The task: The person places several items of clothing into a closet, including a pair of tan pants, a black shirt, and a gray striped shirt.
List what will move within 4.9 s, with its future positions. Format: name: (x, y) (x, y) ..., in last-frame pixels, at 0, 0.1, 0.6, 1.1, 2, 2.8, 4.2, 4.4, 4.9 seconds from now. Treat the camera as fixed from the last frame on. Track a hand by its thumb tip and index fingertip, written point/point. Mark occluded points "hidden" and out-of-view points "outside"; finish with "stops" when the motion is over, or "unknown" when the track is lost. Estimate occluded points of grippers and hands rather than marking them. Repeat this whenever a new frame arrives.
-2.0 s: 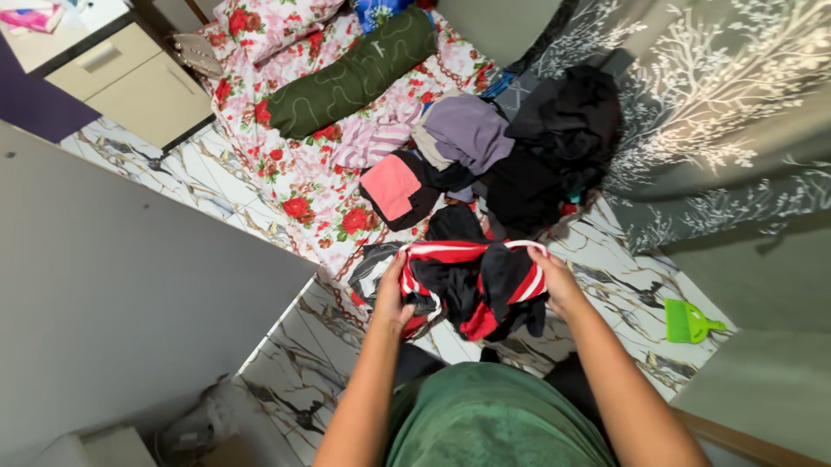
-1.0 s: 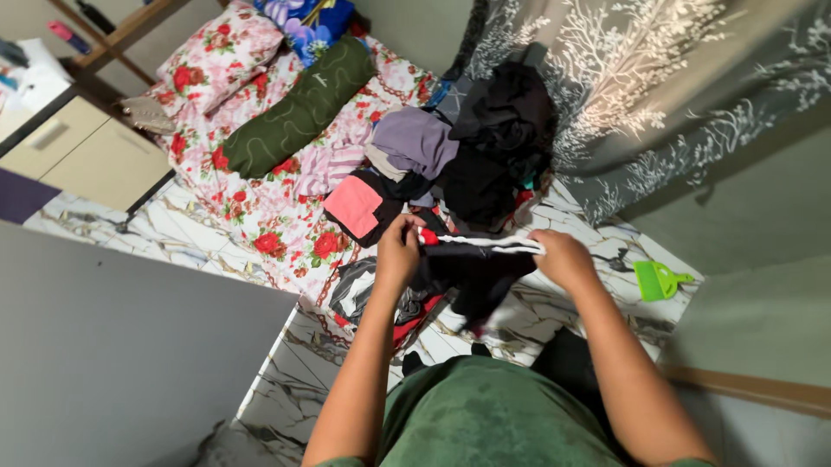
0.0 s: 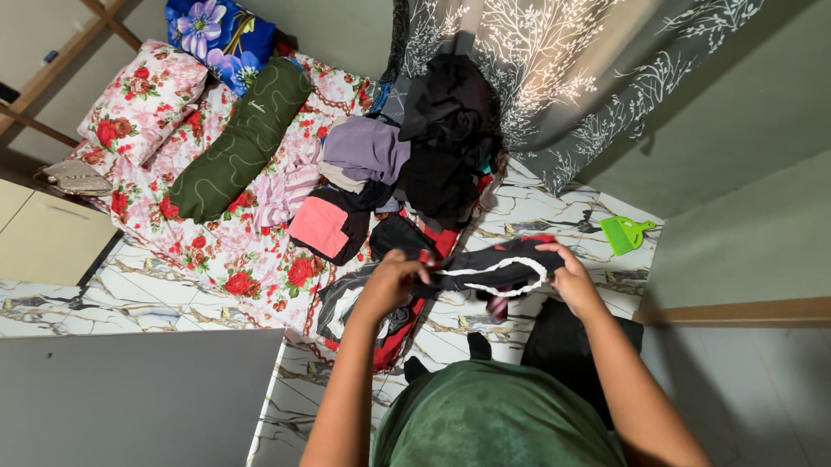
black shorts with red and white trim: (491, 267) (501, 263) (485, 263) (525, 260) (490, 269) (486, 262) (459, 244) (453, 246) (379, 242)
left hand: (408, 281)/(420, 274) (422, 286)/(434, 282) (499, 262)/(482, 208) (491, 322)/(500, 275) (477, 252)/(471, 250) (443, 257)/(431, 250) (431, 230)/(434, 223) (427, 235)/(414, 226) (364, 275)/(350, 265)
right hand: (551, 265)/(538, 249) (550, 269)/(536, 250) (490, 273)/(502, 218) (566, 207)/(527, 186) (509, 290)/(536, 239) (512, 249)/(503, 240) (495, 216)/(479, 209) (470, 223)/(459, 215) (400, 215)/(383, 215)

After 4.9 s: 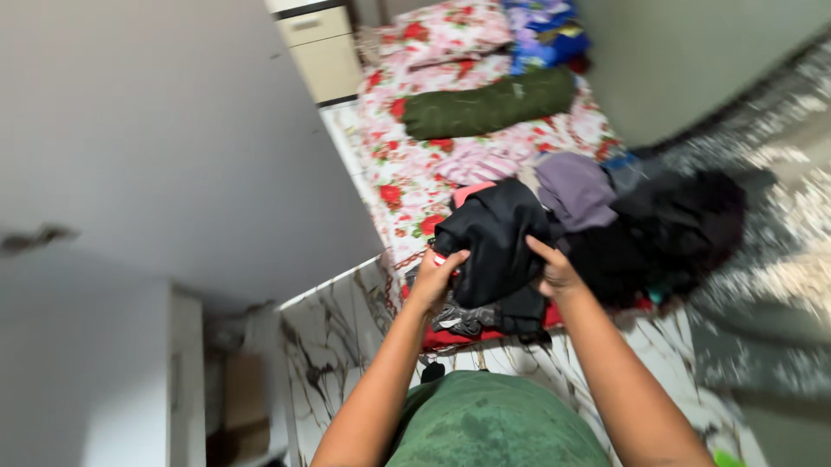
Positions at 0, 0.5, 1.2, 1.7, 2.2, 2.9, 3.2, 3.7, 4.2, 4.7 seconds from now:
black shorts with red and white trim: (493, 241) (408, 260) (250, 314) (61, 350) outside outside outside outside outside outside
left hand: (463, 252)/(457, 237) (351, 280)/(354, 264) (189, 409)/(173, 399) outside outside outside outside outside outside (301, 336)/(279, 316)
right hand: (529, 238)/(513, 228) (403, 244)/(399, 244) (195, 327)/(191, 323) outside outside outside outside outside outside (322, 316)/(300, 292)

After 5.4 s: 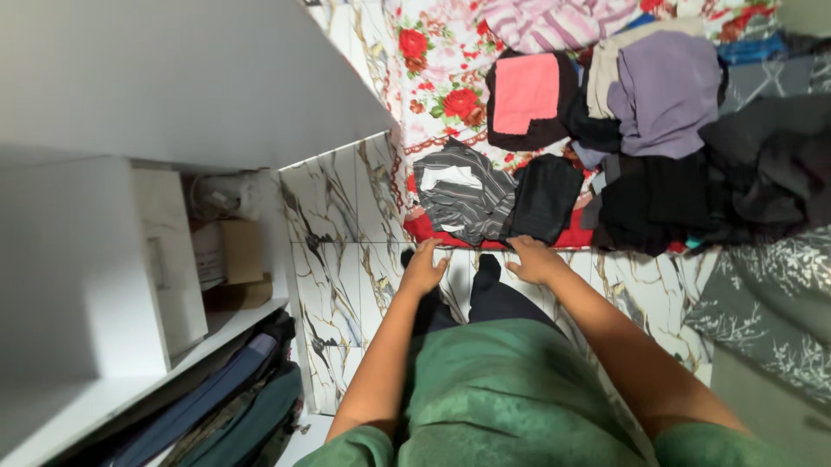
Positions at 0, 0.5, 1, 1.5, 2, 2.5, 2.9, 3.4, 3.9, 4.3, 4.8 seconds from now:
gray striped shorts: (465, 193) (465, 193) (465, 193) (437, 165) (452, 188) (486, 197) (494, 162) (491, 183) (510, 126) (514, 119) (481, 142)
left hand: (447, 260)/(439, 239) (438, 232)/(433, 209) (422, 206)/(419, 191) (429, 211)/(428, 178) (440, 203)/(437, 186) (460, 188)/(454, 175) (496, 166)/(485, 134) (471, 150)/(456, 138) (444, 132)/(426, 102) (446, 100)/(425, 85) (492, 158)/(498, 132)
right hand: (507, 266)/(509, 239) (479, 243)/(484, 224) (452, 215)/(456, 208) (443, 202)/(444, 198) (453, 218)/(476, 176) (504, 201)/(524, 180) (496, 196)/(518, 165) (519, 168)/(517, 146) (588, 118)/(595, 100) (590, 96)/(596, 91) (497, 123)/(500, 107)

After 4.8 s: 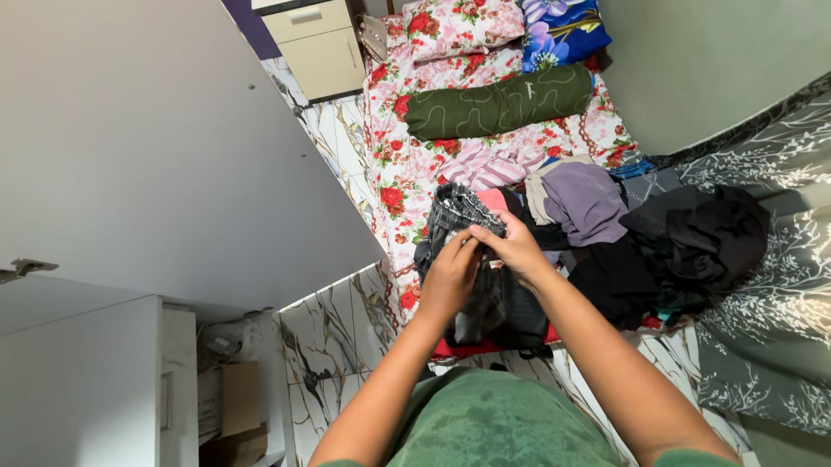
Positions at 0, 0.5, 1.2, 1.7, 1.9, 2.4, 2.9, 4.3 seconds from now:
gray striped shorts: (465, 246) (464, 248) (475, 289) (467, 303) (464, 287) (467, 271) (438, 312) outside
left hand: (476, 256)/(478, 234) (445, 255)/(389, 213) (491, 292)/(485, 269) (477, 231)/(459, 230) (453, 230)/(423, 244) (458, 279)/(438, 250) (381, 314)/(366, 300) outside
right hand: (476, 229)/(477, 217) (499, 220)/(486, 198) (527, 219)/(510, 214) (482, 278)/(478, 259) (486, 272)/(479, 255) (491, 232)/(481, 235) (428, 292)/(407, 270) outside

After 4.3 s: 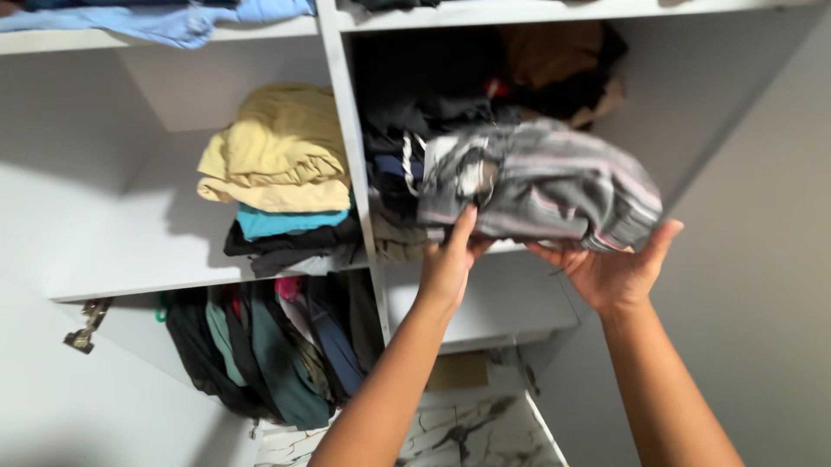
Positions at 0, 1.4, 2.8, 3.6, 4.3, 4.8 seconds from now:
gray striped shorts: (539, 185) (415, 5) (424, 21) (408, 30) (400, 50) (400, 50)
left hand: (473, 213)/(476, 203) (383, 26)/(353, 19) (394, 34)/(373, 45) (391, 35)/(371, 20) (428, 139)/(410, 102) (445, 235)/(431, 201)
right hand: (663, 233)/(581, 193) (414, 39)/outside (441, 58)/(455, 47) (420, 35)/outside (438, 141)/(437, 90) (466, 248)/(470, 199)

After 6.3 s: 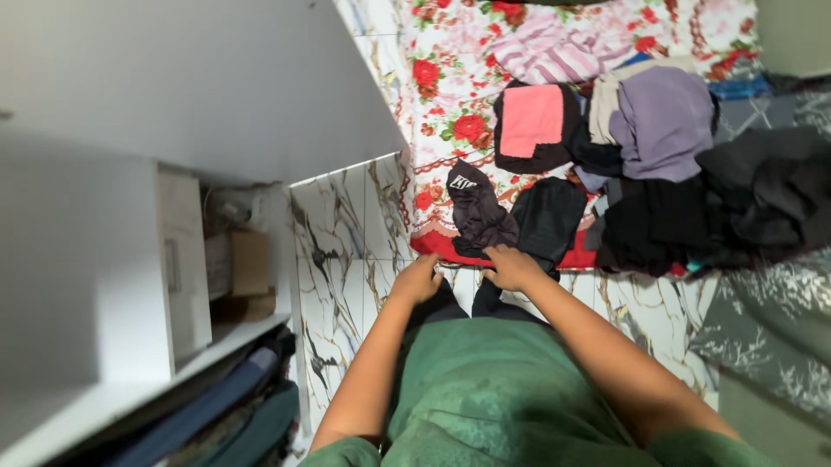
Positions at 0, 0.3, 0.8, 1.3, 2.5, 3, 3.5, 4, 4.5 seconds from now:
dark purple-gray shorts with white logo: (478, 210) (478, 210) (478, 210) (478, 210) (458, 213) (494, 193) (471, 206) (471, 192) (485, 191)
left hand: (442, 274)/(440, 256) (424, 282)/(424, 269) (423, 247)/(423, 238) (432, 231)/(434, 227) (443, 217)/(432, 196) (452, 212)/(469, 181) (463, 175)/(468, 169) (452, 162)/(449, 144) (424, 163)/(432, 152)
right hand: (485, 274)/(486, 251) (487, 275)/(493, 254) (477, 254)/(484, 240) (468, 246)/(475, 234) (472, 227)/(467, 221) (508, 183)/(502, 196) (539, 157)/(537, 154) (515, 194)/(514, 172) (564, 166)/(555, 139)

